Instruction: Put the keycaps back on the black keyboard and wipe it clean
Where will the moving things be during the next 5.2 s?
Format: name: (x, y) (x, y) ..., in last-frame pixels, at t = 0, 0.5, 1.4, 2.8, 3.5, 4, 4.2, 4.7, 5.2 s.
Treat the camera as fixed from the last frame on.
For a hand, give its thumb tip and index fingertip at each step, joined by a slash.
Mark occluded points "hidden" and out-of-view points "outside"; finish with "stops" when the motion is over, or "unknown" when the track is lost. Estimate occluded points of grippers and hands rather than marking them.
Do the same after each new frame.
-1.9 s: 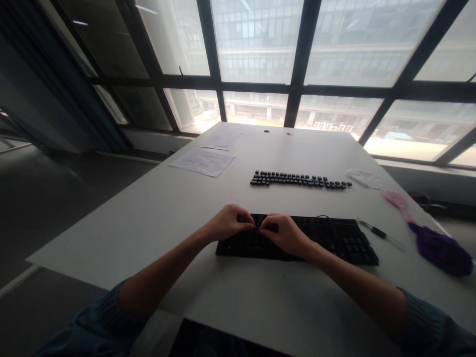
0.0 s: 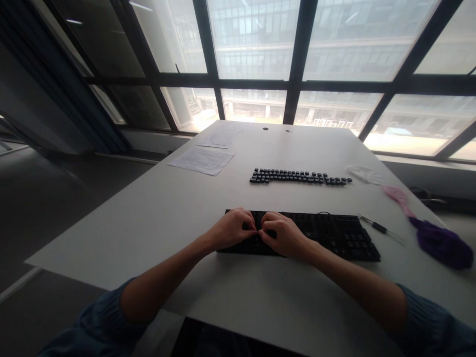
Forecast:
small black keycap: hidden hidden hidden (261, 179) (267, 180) (267, 179) (255, 190) (241, 228) (242, 230)
small black keycap: hidden hidden hidden (268, 181) (271, 181) (273, 185) (265, 190) (245, 227) (246, 230)
left hand: (257, 232)/(255, 235) (258, 235)/(254, 239) (257, 237)/(253, 241) (263, 181)/(263, 181) (264, 183)/(267, 182) (265, 181)/(267, 179) (256, 191)/(255, 189) (242, 229)/(243, 229) (243, 231)/(243, 233)
right hand: (262, 233)/(265, 240) (261, 232)/(265, 240) (261, 233)/(266, 241) (267, 182)/(267, 181) (272, 183)/(271, 185) (274, 185)/(273, 187) (266, 190)/(266, 192) (249, 230)/(247, 231) (249, 232)/(247, 234)

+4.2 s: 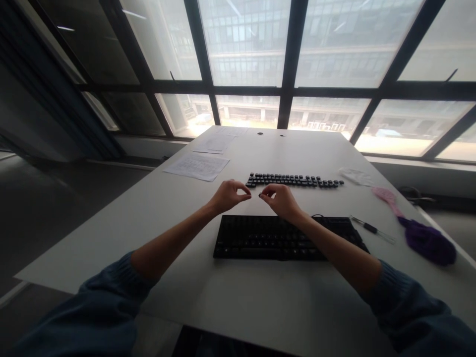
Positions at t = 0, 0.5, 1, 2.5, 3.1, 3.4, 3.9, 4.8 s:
small black keycap: (250, 195) (237, 234) (238, 235) (238, 235) (238, 237) (238, 237) hidden hidden
small black keycap: (260, 195) (241, 232) (242, 235) (243, 237) (243, 237) (243, 238) hidden hidden
left hand: (251, 196)/(251, 195) (238, 235)/(239, 234) (239, 236)/(239, 238) (239, 238)/(239, 239) (238, 239)/(239, 241) (238, 240)/(238, 243) (239, 235)/(239, 238) (246, 186)/(246, 183)
right hand: (261, 196)/(261, 197) (245, 235)/(243, 237) (245, 237)/(243, 239) (244, 237)/(246, 243) (246, 239)/(247, 244) (246, 239)/(246, 244) (246, 239)/(245, 242) (255, 186)/(253, 186)

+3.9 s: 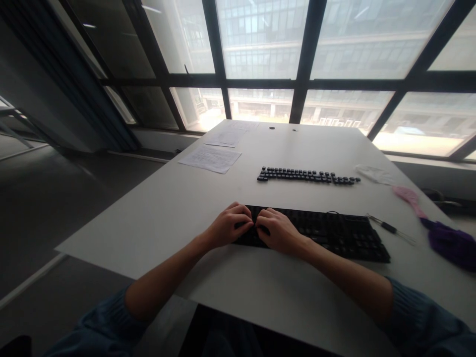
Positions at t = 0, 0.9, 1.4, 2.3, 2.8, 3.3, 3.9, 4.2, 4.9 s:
wide black keycap: (260, 179) (258, 179) (253, 182) (235, 222) (237, 224) (236, 225) (236, 226) (236, 227) hidden
small black keycap: hidden (267, 180) (264, 179) (247, 215) (243, 224) (242, 225) (242, 225) (242, 226) hidden
left hand: (252, 225)/(252, 228) (258, 180)/(258, 176) (252, 184)/(251, 183) (235, 224)/(236, 223) (235, 226)/(239, 224) (233, 228)/(239, 227) (236, 226)/(233, 232) (236, 227)/(233, 234) (233, 218)/(235, 221)
right hand: (259, 230)/(258, 233) (267, 180)/(265, 180) (266, 180)/(264, 183) (247, 217)/(247, 216) (246, 226)/(243, 226) (244, 226)/(242, 228) (246, 226)/(243, 228) (244, 227)/(243, 232) (250, 222)/(245, 224)

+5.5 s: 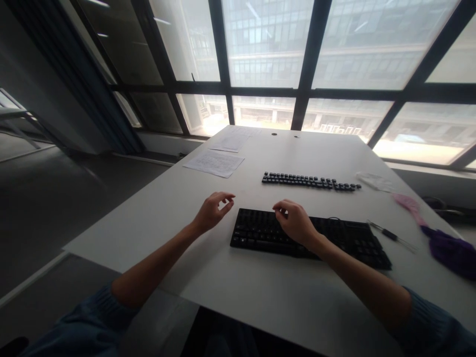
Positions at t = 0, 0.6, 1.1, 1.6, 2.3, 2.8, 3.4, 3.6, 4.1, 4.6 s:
wide black keycap: (264, 180) (264, 180) (262, 180) (251, 187) (244, 213) (242, 216) (242, 219) stops
small black keycap: hidden hidden (269, 182) (265, 185) (252, 216) (246, 218) (246, 221) stops
left hand: (233, 203)/(236, 198) (263, 181)/(265, 179) (264, 183)/(266, 182) (251, 190)/(251, 189) (242, 216)/(242, 214) (241, 218)/(242, 218) (241, 222)/(242, 221) (241, 223)/(241, 223) (241, 222)/(235, 227) (240, 223)/(232, 228)
right hand: (277, 212)/(272, 213) (273, 181)/(272, 180) (272, 180)/(269, 183) (267, 185)/(265, 187) (255, 219)/(253, 219) (249, 222)/(246, 222) (250, 223)/(247, 225) (250, 223)/(246, 225) (251, 226)/(248, 228) (250, 227)/(249, 229)

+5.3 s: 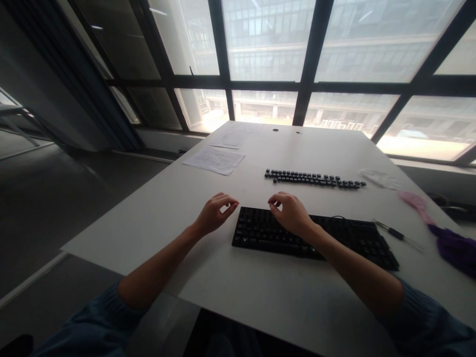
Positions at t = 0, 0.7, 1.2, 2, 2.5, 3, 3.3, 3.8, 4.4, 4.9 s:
small black keycap: hidden (273, 179) (271, 180) (257, 215) (257, 217) (257, 219) (257, 220) hidden hidden hidden
small black keycap: hidden (282, 178) (279, 178) (262, 216) (260, 218) (261, 219) (260, 221) hidden hidden hidden
left hand: (236, 205)/(237, 207) (273, 180)/(274, 178) (272, 182)/(273, 180) (257, 219)/(260, 218) (255, 219)/(259, 219) (256, 223)/(260, 223) (256, 224)/(261, 223) (256, 226)/(260, 225) (259, 205)/(262, 200) (282, 178)/(283, 179)
right hand: (272, 205)/(268, 207) (282, 179)/(281, 178) (280, 179)/(278, 181) (266, 218)/(261, 218) (264, 222)/(260, 224) (262, 222)/(261, 229) (261, 222)/(261, 230) (261, 225)/(262, 229) (281, 200)/(278, 199) (288, 178)/(287, 179)

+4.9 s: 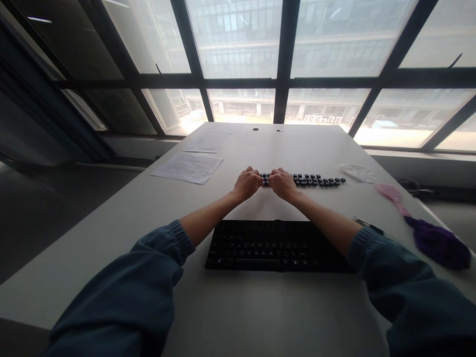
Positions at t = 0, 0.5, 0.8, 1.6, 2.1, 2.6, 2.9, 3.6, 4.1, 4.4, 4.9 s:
small black keycap: (262, 182) (263, 182) (257, 190) (246, 234) (245, 235) (247, 236) (248, 238) hidden hidden hidden hidden
small black keycap: (269, 182) (267, 182) (265, 188) (251, 235) (249, 236) (251, 235) (252, 237) hidden hidden hidden hidden
left hand: (263, 183)/(264, 184) (264, 183)/(265, 185) (257, 190)/(257, 188) (246, 236)/(248, 237) (246, 237)/(247, 238) (247, 239)/(248, 241) (248, 240)/(246, 246) (248, 235)/(246, 243) (263, 185)/(264, 184) (271, 182)/(274, 182) (273, 183)/(274, 185)
right hand: (269, 182)/(268, 183) (268, 182)/(267, 186) (267, 187)/(265, 189) (254, 236)/(251, 238) (254, 237)/(251, 239) (255, 237)/(253, 240) (255, 240)/(254, 245) (253, 241)/(254, 246) (284, 187)/(282, 185) (279, 182)/(277, 183) (277, 183)/(275, 187)

